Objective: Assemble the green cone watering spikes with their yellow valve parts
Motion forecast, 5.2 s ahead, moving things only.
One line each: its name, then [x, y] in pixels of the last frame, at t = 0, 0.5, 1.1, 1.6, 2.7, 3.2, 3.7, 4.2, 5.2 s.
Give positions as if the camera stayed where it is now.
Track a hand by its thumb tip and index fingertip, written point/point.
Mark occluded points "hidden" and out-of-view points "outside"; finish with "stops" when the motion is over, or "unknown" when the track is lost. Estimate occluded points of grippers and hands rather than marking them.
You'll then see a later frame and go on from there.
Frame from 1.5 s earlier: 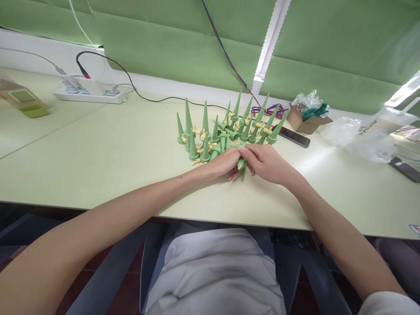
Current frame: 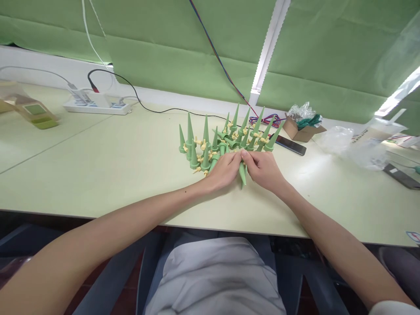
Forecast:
right hand: [241, 151]/[255, 167] [240, 152]/[252, 172] [239, 154]/[251, 173] stops

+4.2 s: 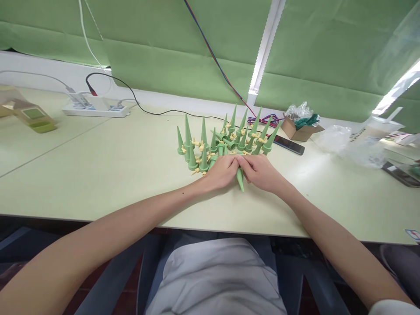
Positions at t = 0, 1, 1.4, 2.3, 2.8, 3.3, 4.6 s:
left hand: [241, 157]/[238, 173] [242, 159]/[239, 175] [242, 159]/[239, 174] [241, 160]/[236, 176] [242, 159]/[238, 177] [242, 160]/[237, 178] [243, 152]/[238, 164]
right hand: [238, 158]/[249, 174] [238, 159]/[249, 176] [238, 159]/[250, 175] [238, 159]/[251, 175] [238, 159]/[252, 175] [237, 159]/[251, 176] [241, 150]/[253, 173]

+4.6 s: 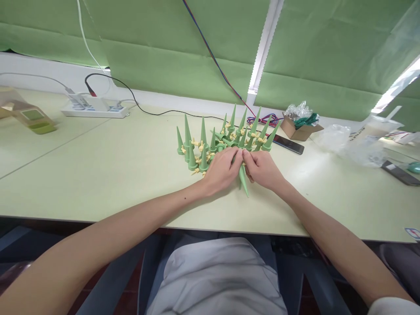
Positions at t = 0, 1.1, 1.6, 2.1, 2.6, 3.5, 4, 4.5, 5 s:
green cone watering spike: [243, 177] [246, 160] [245, 155] [247, 156] [245, 149] [249, 151] [247, 159] [247, 157] [246, 153]
left hand: [242, 152]/[238, 164] [238, 145]/[245, 175] [240, 144]/[253, 171] [249, 146]/[249, 161] [251, 160]/[245, 154] [246, 143]/[240, 168] [250, 149]/[243, 166] [254, 155]/[241, 160] [253, 151]/[241, 161]
right hand: [240, 150]/[253, 173] [249, 142]/[252, 160] [253, 140]/[261, 159] [252, 140]/[259, 162] [248, 141]/[259, 162] [257, 137]/[259, 160] [253, 141]/[257, 162] [255, 139]/[260, 163] [256, 139]/[258, 162]

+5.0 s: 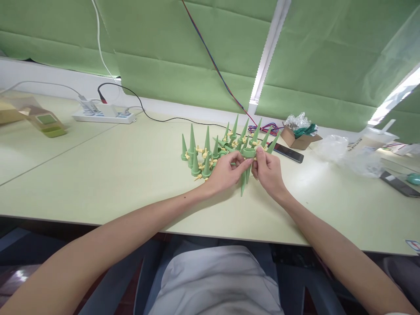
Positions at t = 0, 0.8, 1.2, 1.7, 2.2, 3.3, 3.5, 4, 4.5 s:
left hand: [256, 159]/[243, 168] [255, 159]/[251, 175] [255, 162]/[247, 178] [260, 177]/[244, 190] [255, 177]/[242, 186] [255, 175]/[241, 186] [256, 175]/[242, 185] [256, 173]/[241, 187] [258, 173]/[244, 191]
right hand: [258, 147]/[260, 170] [257, 148]/[259, 168] [250, 151]/[256, 171] [247, 155]/[257, 172] [249, 153]/[256, 174] [250, 151]/[257, 176] [250, 151]/[257, 175] [249, 152]/[258, 174] [249, 154]/[261, 173]

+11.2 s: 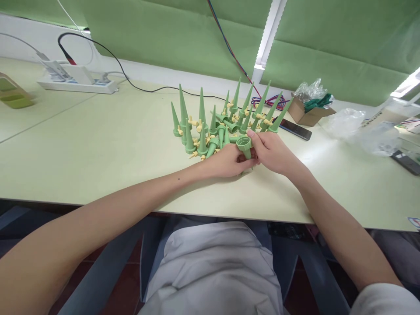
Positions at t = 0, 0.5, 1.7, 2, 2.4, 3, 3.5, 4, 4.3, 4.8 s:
green cone watering spike: [245, 147] [246, 147] [245, 146] [246, 146] [247, 145] [252, 137] [250, 132] [248, 130] [246, 130] [244, 131]
left hand: [258, 163]/[252, 166] [260, 163]/[250, 166] [256, 159]/[248, 167] [254, 157]/[252, 164] [257, 156]/[242, 165] [261, 150]/[245, 157] [262, 141]/[253, 148] [262, 138]/[255, 146] [266, 139]/[254, 147] [264, 139]/[256, 150]
right hand: [245, 130]/[260, 153] [246, 131]/[261, 153] [247, 130]/[258, 154] [247, 129]/[259, 157] [244, 128]/[261, 155] [256, 119]/[260, 151] [261, 118]/[257, 142] [261, 118]/[258, 141] [256, 123]/[257, 143] [251, 126]/[257, 144]

